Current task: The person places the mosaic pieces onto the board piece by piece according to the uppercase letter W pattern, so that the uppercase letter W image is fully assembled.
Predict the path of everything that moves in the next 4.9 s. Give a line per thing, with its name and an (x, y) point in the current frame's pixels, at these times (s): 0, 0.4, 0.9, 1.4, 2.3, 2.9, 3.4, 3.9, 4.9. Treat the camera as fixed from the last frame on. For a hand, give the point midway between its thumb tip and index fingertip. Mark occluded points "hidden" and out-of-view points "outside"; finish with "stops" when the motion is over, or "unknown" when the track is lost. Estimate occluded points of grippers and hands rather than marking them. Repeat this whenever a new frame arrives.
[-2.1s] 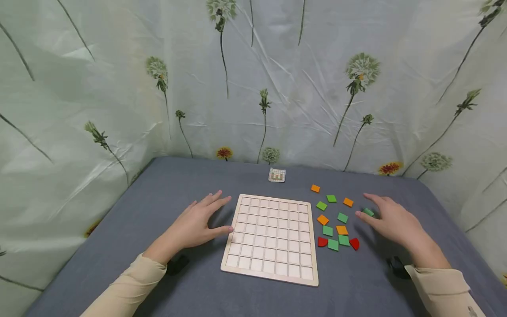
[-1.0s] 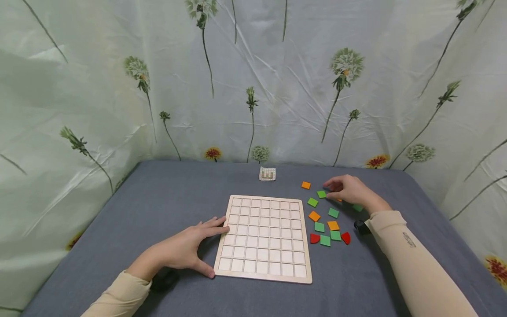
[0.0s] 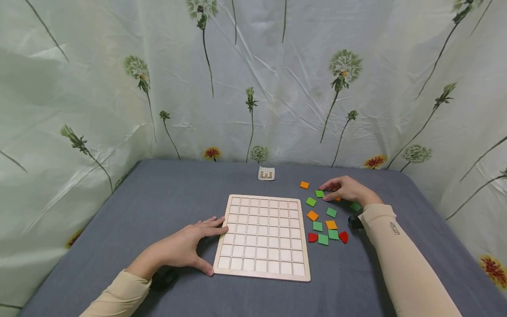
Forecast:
light green square tile: (319, 194) (319, 193) (319, 192) (319, 190) (299, 202) (288, 217) (286, 221) stops
right hand: (320, 195) (320, 195) (320, 194) (320, 194) (300, 206) (289, 221) (287, 225) stops

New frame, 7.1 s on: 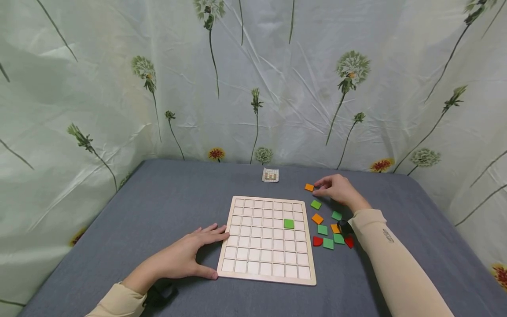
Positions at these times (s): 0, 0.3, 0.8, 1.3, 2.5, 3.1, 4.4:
orange square tile: (309, 188) (309, 187) (309, 186) (308, 186) (311, 190) (306, 196) (291, 233)
right hand: (313, 191) (312, 191) (311, 191) (310, 190) (313, 194) (309, 202) (295, 237)

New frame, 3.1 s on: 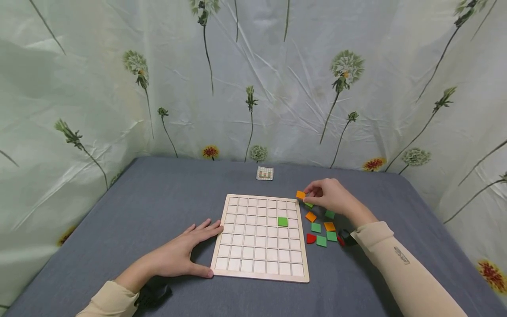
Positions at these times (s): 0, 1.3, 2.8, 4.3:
orange square tile: (300, 195) (284, 231) stops
right hand: (303, 200) (289, 235) (286, 236) (298, 226)

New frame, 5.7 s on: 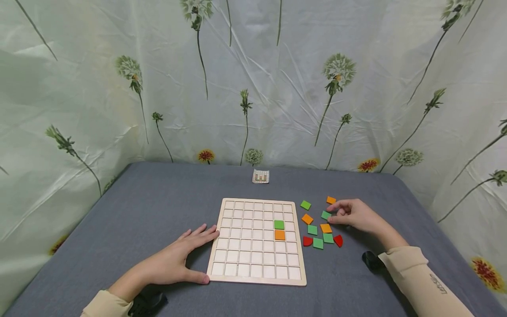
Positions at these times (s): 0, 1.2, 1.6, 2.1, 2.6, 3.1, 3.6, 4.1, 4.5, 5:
mint green square tile: (326, 215) (327, 214) (327, 214) (326, 214) (322, 214) (315, 218) (306, 224) (298, 230) (290, 237) (283, 244)
right hand: (326, 217) (328, 218) (328, 219) (327, 219) (323, 218) (316, 223) (309, 228) (301, 235) (293, 242) (285, 249)

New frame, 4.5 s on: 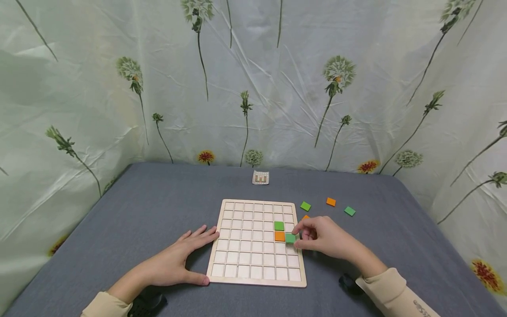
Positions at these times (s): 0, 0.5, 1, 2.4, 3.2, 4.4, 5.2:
mint green square tile: (290, 238) (283, 245) stops
right hand: (293, 243) (285, 250) (283, 252) (284, 251) (284, 252) (323, 240) (337, 245)

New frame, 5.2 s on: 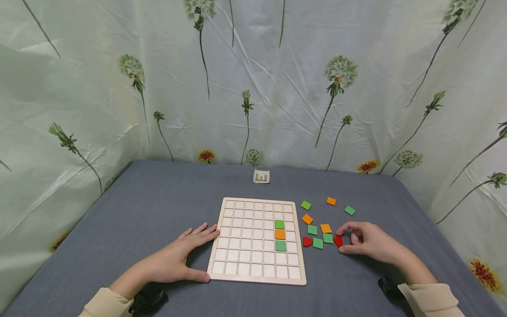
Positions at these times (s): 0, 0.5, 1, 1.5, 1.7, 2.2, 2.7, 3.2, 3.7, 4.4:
red quarter-circle tile: (338, 241) (338, 241) (338, 241) (342, 241) (346, 240) (346, 240) (345, 239) (344, 239) (333, 236) (316, 240)
right hand: (337, 245) (337, 246) (335, 245) (339, 245) (344, 244) (345, 242) (343, 243) (342, 242) (333, 239) (315, 244)

